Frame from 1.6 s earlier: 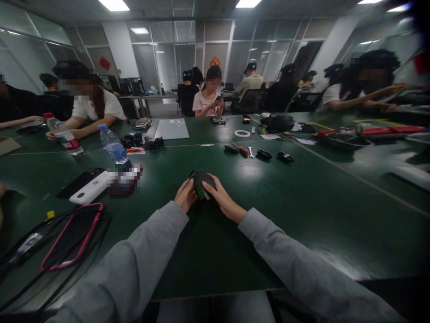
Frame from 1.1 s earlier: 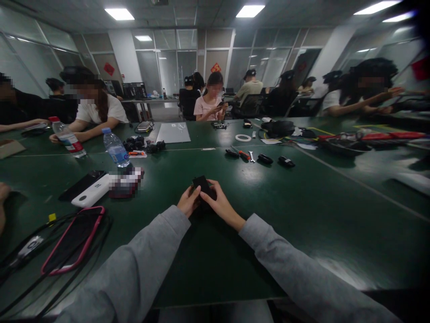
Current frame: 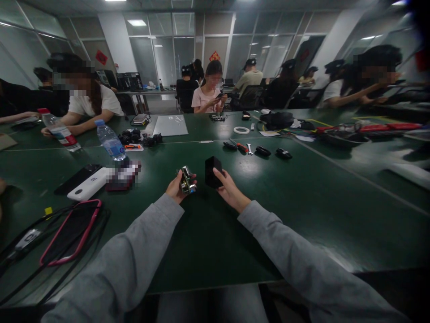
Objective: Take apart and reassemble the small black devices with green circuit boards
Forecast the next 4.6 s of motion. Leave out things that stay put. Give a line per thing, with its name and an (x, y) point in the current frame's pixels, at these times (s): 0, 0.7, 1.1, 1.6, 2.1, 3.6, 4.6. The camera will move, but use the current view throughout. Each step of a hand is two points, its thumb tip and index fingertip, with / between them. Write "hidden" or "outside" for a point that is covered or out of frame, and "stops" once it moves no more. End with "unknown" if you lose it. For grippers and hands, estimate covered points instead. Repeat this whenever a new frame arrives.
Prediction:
green circuit board: (187, 180) (186, 182) (188, 185) (187, 182) (192, 177) (204, 175) (203, 179)
black plastic device case: (213, 172) (206, 180) (206, 186) (207, 189) (203, 189) (202, 187) (197, 188)
left hand: (182, 171)/(189, 172) (178, 170)/(192, 175) (178, 170)/(195, 171) (176, 166)/(194, 165) (183, 167)/(197, 167) (200, 180)/(196, 169) (199, 196)/(191, 170)
right hand: (215, 170)/(216, 167) (214, 175)/(209, 174) (209, 179)/(205, 179) (211, 178)/(207, 179) (195, 194)/(198, 173) (203, 186)/(203, 169) (204, 186)/(200, 172)

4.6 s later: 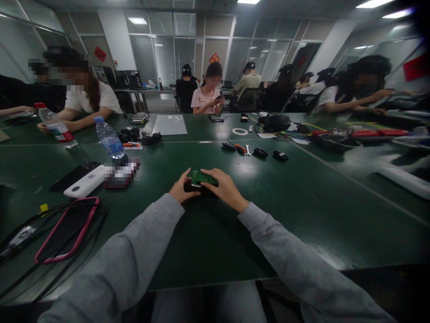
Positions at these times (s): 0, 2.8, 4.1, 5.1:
green circuit board: (202, 178) (303, 168) (195, 179) (187, 187)
black plastic device case: (196, 187) (300, 170) (198, 187) (196, 181)
left hand: (198, 195)/(190, 169) (193, 181)/(190, 170) (191, 175)/(188, 166) (191, 172)/(198, 175)
right hand: (203, 184)/(200, 170) (300, 172)/(309, 164) (206, 178)/(199, 178) (195, 190)/(198, 174)

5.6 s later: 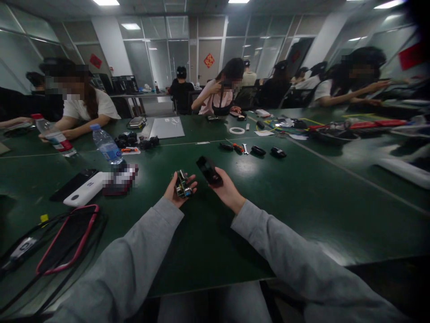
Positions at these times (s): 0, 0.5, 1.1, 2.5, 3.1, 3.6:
green circuit board: (183, 185) (179, 186) (179, 185) (180, 180) (188, 178) (206, 172)
black plastic device case: (209, 172) (195, 181) hidden (203, 187) (211, 185) (201, 184)
left hand: (177, 173)/(187, 174) (173, 172)/(184, 178) (170, 173)/(187, 173) (171, 167)/(183, 165) (197, 181)/(179, 168) (201, 189)/(190, 169)
right hand: (216, 169)/(215, 168) (204, 182)/(200, 177) unknown

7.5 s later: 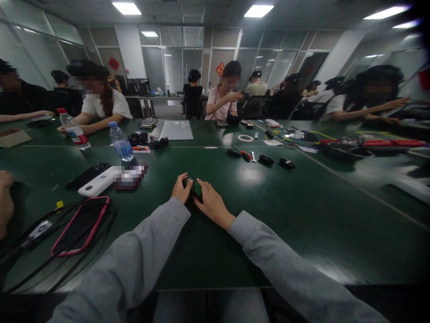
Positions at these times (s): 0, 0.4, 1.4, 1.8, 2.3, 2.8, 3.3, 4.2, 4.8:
black plastic device case: (192, 192) (194, 193) (194, 193) (195, 193) (195, 192) (201, 181) (198, 184) (200, 183) (204, 179)
left hand: (191, 180)/(187, 174) (190, 180)/(189, 175) (190, 180)/(189, 176) (189, 179)/(189, 174) (189, 176)/(188, 170) (193, 175)/(195, 178) (196, 177)/(196, 177) (193, 176)/(197, 178) (191, 175)/(193, 176)
right hand: (197, 197)/(196, 180) (197, 197)/(197, 181) (197, 198)/(199, 180) (197, 198)/(200, 180) (199, 191)/(199, 179) (200, 189)/(204, 176) (199, 194)/(202, 177) (200, 192)/(202, 176) (204, 187)/(207, 171)

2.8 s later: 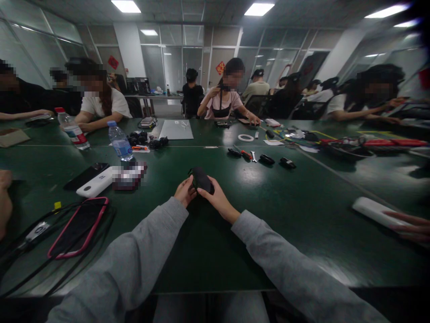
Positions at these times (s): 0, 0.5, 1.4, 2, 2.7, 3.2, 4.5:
green circuit board: hidden hidden (193, 192) (193, 188) (193, 185) (191, 185) (214, 173)
black plastic device case: (201, 181) (198, 184) (200, 184) (203, 179) (208, 177) (210, 184) (209, 184)
left hand: (193, 175)/(195, 178) (195, 178)/(195, 178) (193, 177)/(196, 178) (191, 175)/(192, 176) (189, 173)/(193, 177) (190, 174)/(190, 177) (190, 171)/(188, 167)
right hand: (199, 189)/(204, 176) (198, 195)/(201, 178) (199, 193)/(202, 176) (203, 187)/(207, 172) (211, 179)/(213, 173) (215, 178)/(214, 180) (211, 176)/(215, 164)

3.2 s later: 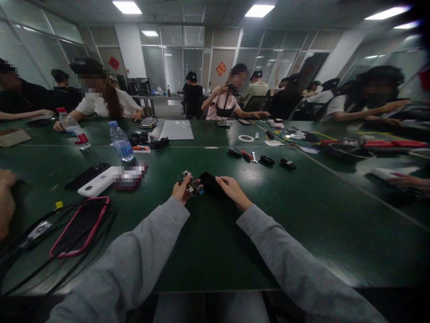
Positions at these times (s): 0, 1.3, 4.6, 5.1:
green circuit board: (192, 185) (215, 174) hidden hidden
left hand: (191, 174)/(191, 177) (191, 171)/(189, 167) (191, 176)/(191, 175) (192, 177)/(192, 175)
right hand: (216, 178)/(214, 180) (212, 177)/(216, 164) unknown

